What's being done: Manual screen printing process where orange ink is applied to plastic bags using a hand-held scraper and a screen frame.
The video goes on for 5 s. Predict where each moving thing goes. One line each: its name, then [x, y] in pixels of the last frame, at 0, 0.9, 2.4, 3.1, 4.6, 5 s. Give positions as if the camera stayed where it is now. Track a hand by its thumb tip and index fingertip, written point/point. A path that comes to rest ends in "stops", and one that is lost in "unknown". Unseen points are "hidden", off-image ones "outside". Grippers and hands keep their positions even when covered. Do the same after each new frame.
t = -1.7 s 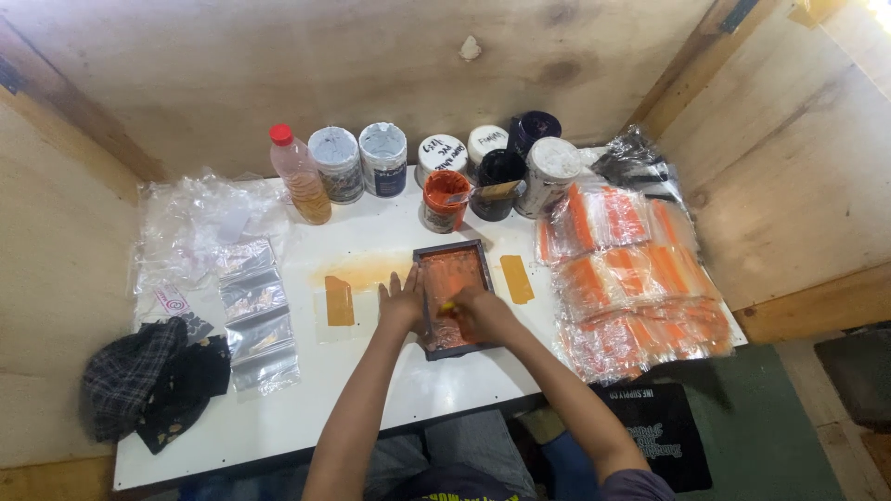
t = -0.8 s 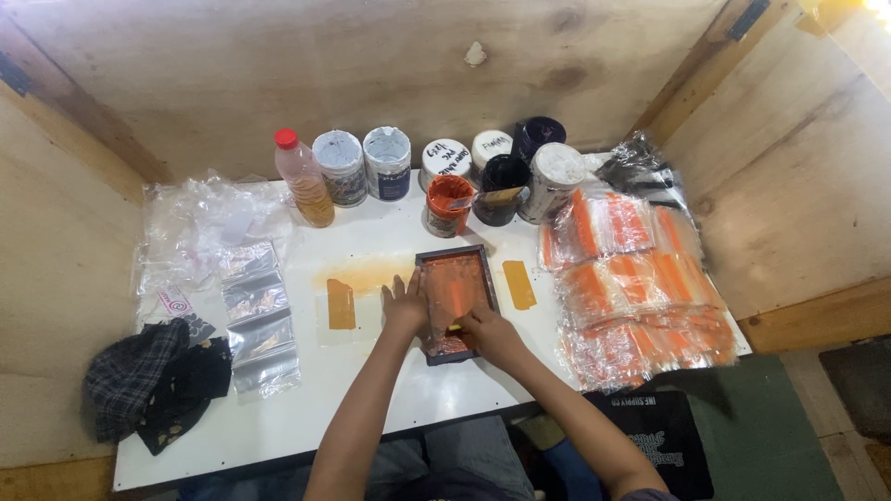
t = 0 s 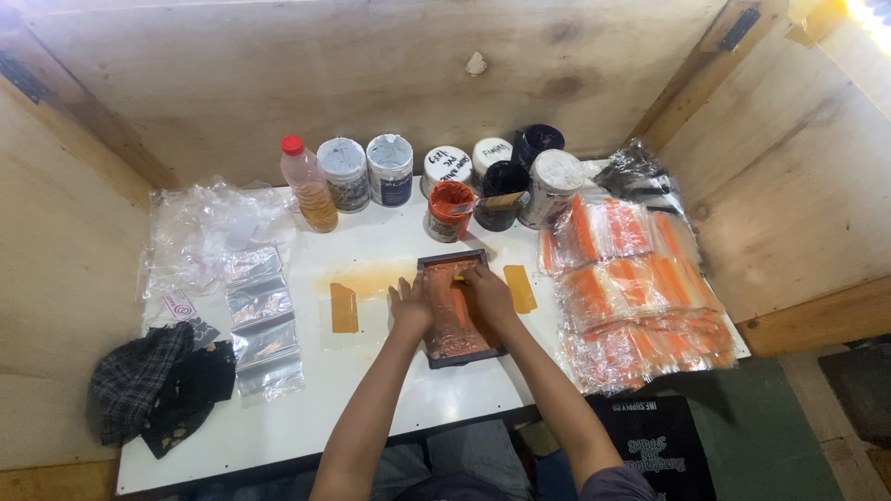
small yellow scraper: [459, 278] [443, 270] [458, 294] [455, 271] [444, 297] [455, 309]
left hand: [429, 347]/[425, 284] [435, 341]/[428, 290] [437, 335]/[425, 292] [428, 324]/[426, 289] [431, 308]/[425, 290] [432, 326]/[424, 291]
right hand: [460, 283]/[461, 276] [444, 277]/[444, 269] [469, 303]/[460, 295] [452, 273]/[456, 266] [442, 309]/[438, 299] [461, 318]/[455, 309]

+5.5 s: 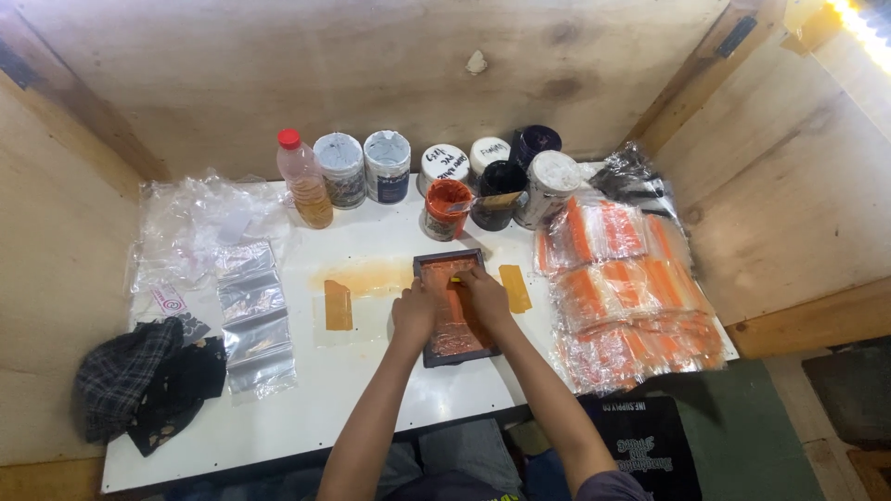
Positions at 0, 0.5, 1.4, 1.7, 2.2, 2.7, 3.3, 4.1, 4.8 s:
small yellow scraper: [455, 280] [456, 298] [449, 278] [453, 313] [444, 283] [441, 293] [455, 292] [445, 297] [457, 272]
right hand: [457, 284]/[457, 277] [461, 309]/[458, 301] [447, 285]/[449, 279] [458, 322]/[455, 313] [449, 289]/[444, 283] [441, 299]/[438, 293] [459, 296]/[455, 291] [450, 305]/[443, 298] [454, 280]/[459, 269]

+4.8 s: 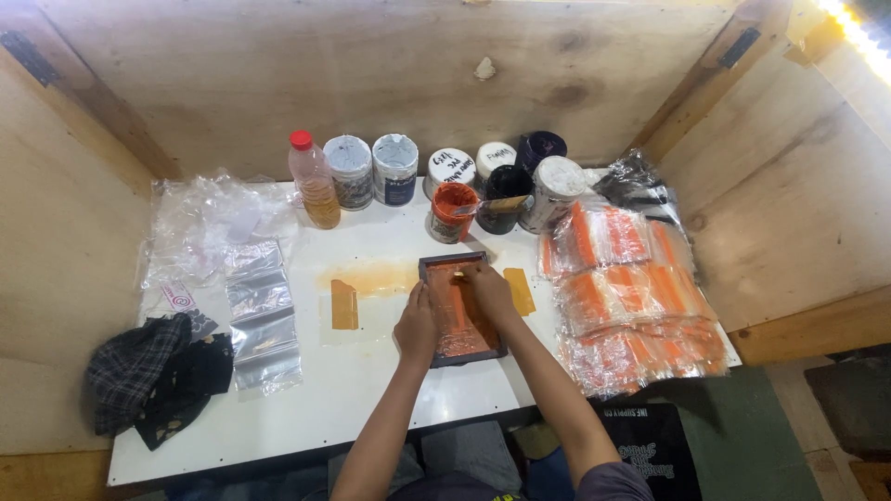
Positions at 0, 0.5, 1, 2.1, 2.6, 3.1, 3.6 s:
small yellow scraper: [459, 274] [464, 328] [455, 274] [449, 282] [452, 314] [465, 281] [466, 303]
right hand: [456, 282]/[461, 272] [474, 335]/[470, 326] [454, 277]/[453, 271] [448, 286]/[447, 278] [466, 321]/[455, 314] [461, 287]/[464, 282] [468, 312]/[468, 302]

